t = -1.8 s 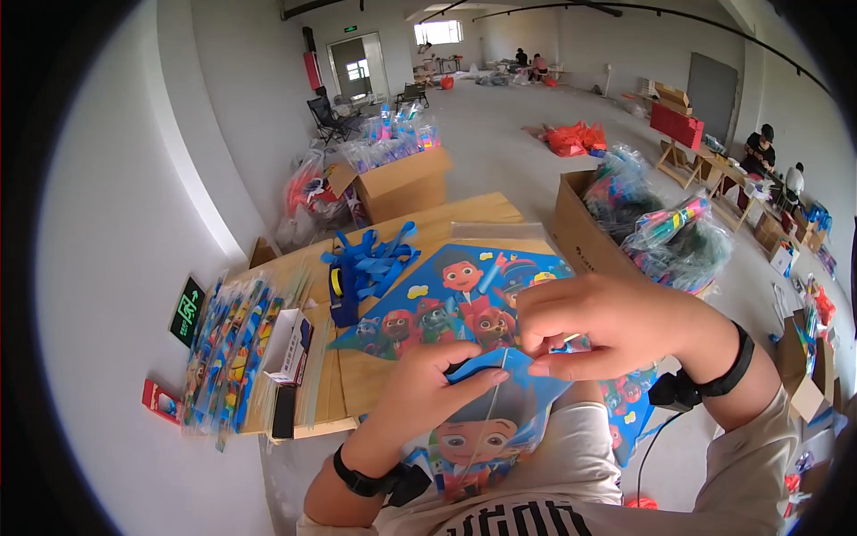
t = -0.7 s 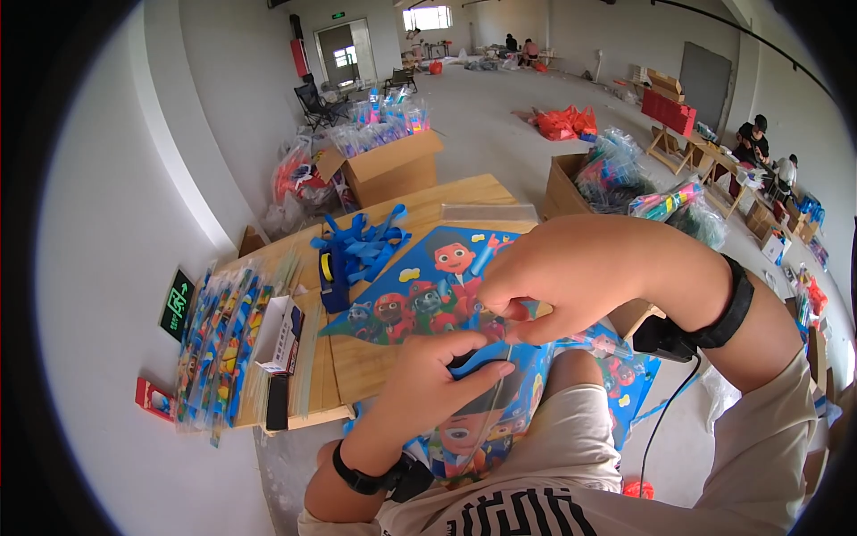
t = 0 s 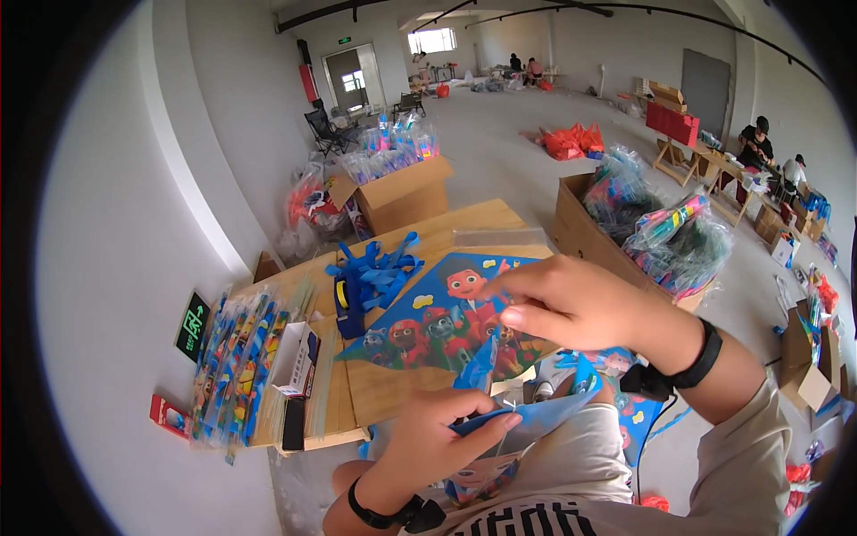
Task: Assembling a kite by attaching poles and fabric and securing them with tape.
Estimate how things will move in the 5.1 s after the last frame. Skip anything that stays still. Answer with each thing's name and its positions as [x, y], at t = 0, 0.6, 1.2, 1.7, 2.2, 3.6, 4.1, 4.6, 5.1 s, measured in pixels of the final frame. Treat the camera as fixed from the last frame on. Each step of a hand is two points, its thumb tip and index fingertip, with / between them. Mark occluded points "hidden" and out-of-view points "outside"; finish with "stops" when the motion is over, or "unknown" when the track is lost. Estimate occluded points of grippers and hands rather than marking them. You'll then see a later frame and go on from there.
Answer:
blue cartoon kite sail: [506, 435] [474, 441] [473, 448] [467, 455] [444, 415] [482, 337] stops
left hand: [509, 423]/[490, 425] [445, 405]/[417, 381] [435, 418]/[429, 397] [448, 445]/[436, 429] [370, 340]/[351, 345] [471, 342]/[461, 316] [430, 373]/[413, 352] [469, 413]/[489, 386] [466, 405]/[482, 380]
right hand: [500, 323]/[502, 299] [468, 414]/[465, 399] [460, 427]/[461, 407] [472, 433]/[471, 410] [562, 392]/[558, 378] [530, 365]/[526, 337] [561, 324]/[567, 303] [579, 358]/[566, 340] [571, 344]/[557, 338]

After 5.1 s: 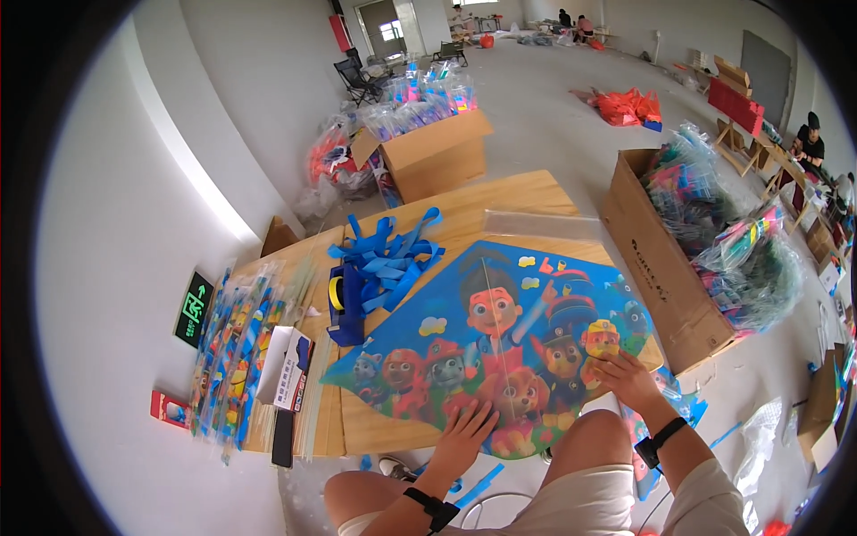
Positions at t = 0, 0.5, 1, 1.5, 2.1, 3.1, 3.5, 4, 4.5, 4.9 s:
left hand: [473, 438]/[496, 415] [476, 426]/[493, 403] [466, 417]/[478, 393] [479, 429]/[481, 390] [511, 436]/[519, 403] [523, 429]/[531, 395] [531, 423]/[543, 400] [547, 426]/[558, 400] [543, 433]/[552, 403] [493, 419]/[476, 387]
right hand: [609, 381]/[594, 371] [612, 377]/[602, 366] [597, 361]/[584, 350] [594, 374]/[575, 354] [527, 393]/[534, 356] [534, 381]/[539, 347] [554, 400]/[551, 370] [560, 395]/[557, 360] stops

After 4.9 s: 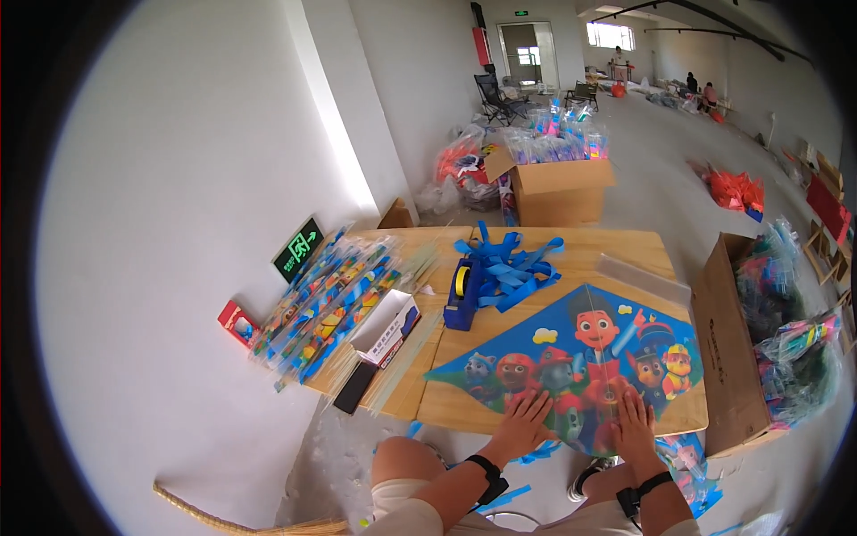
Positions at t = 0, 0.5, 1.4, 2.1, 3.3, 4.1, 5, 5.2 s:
thin white kite rod: hidden hidden hidden [396, 371] [610, 423] [600, 416] [553, 464] [540, 502]
left hand: [551, 433]/[549, 399] [545, 421]/[545, 393] [478, 393]/[479, 379] [388, 387]/[383, 385] [381, 345]/[383, 342] [374, 326]/[375, 322] [411, 455]/[407, 448] [379, 483]/[373, 471]

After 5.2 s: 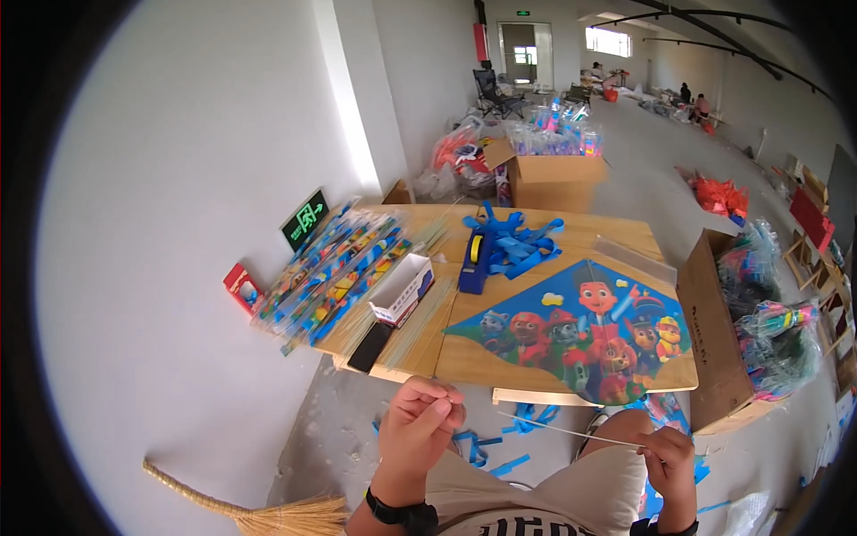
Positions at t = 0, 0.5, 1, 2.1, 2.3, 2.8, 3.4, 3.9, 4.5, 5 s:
thin white kite rod: [569, 433] [551, 434] [547, 434] [544, 440] [543, 441] [543, 439] [544, 438] [545, 438] [557, 428] [560, 475]
left hand: [442, 404]/[436, 391] [460, 415]/[453, 395] [455, 414]/[450, 400] [448, 418]/[443, 410] [448, 419]/[442, 410] [447, 419]/[443, 410] [449, 421]/[449, 413] [449, 420]/[449, 417] [460, 418]/[464, 408] [452, 511]/[459, 510]

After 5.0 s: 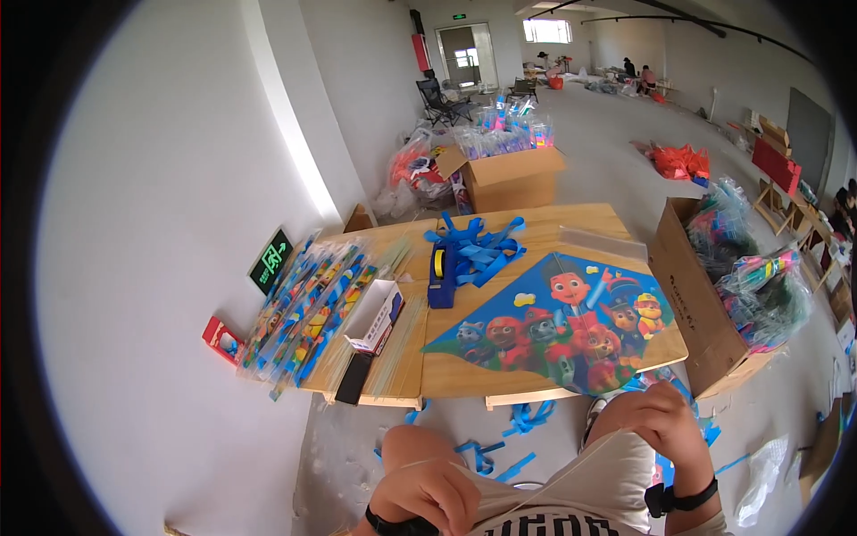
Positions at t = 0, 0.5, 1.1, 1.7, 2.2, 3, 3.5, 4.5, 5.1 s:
thin white kite rod: [556, 477] [524, 437] [539, 380] [521, 352] [518, 357] [537, 351] [512, 328] [484, 320] [483, 321]
left hand: [455, 530]/[461, 527] [455, 431]/[457, 433] [515, 397]/[526, 400] [505, 359]/[510, 357] [514, 361]/[518, 356] [522, 357]/[530, 355] [506, 350]/[509, 345] [450, 359]/[445, 348] [431, 356]/[425, 352]
right hand: [626, 429]/[626, 424] [603, 435]/[607, 433] [561, 407]/[556, 392] [566, 399]/[566, 370] [571, 400]/[569, 372] [533, 360]/[534, 356] [518, 320]/[517, 328] [503, 370]/[499, 344] [501, 374]/[497, 343]

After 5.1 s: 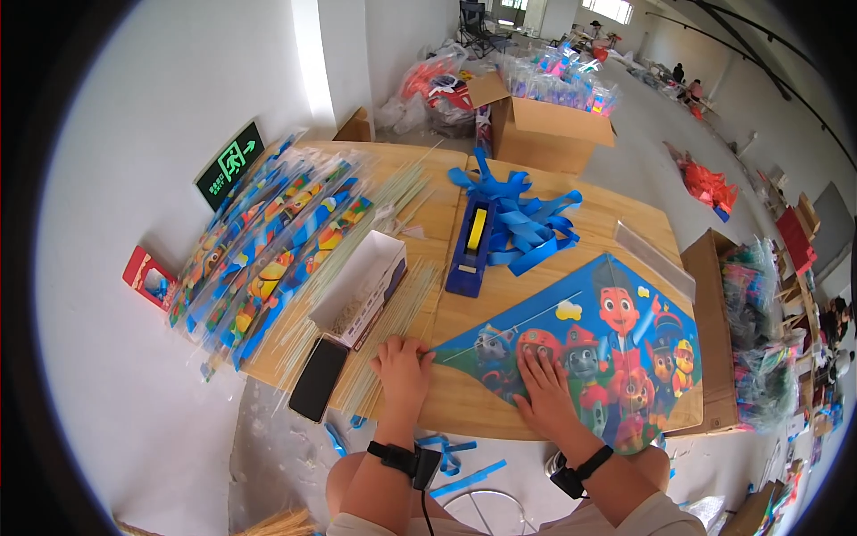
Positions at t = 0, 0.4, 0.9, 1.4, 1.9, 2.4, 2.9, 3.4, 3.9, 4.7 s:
left hand: [431, 357]/[424, 349] [486, 380]/[483, 352] [499, 391]/[497, 365] [492, 383]/[486, 353] [490, 382]/[474, 349] [503, 382]/[485, 345] stops
right hand: [518, 398]/[523, 359] [518, 401]/[524, 362] [516, 342]/[522, 339] [518, 330]/[525, 330] [519, 326]/[523, 328] [517, 324]/[523, 328] [512, 330]/[518, 332] [509, 329]/[515, 333] [512, 328]/[519, 331] [518, 323]/[524, 326]

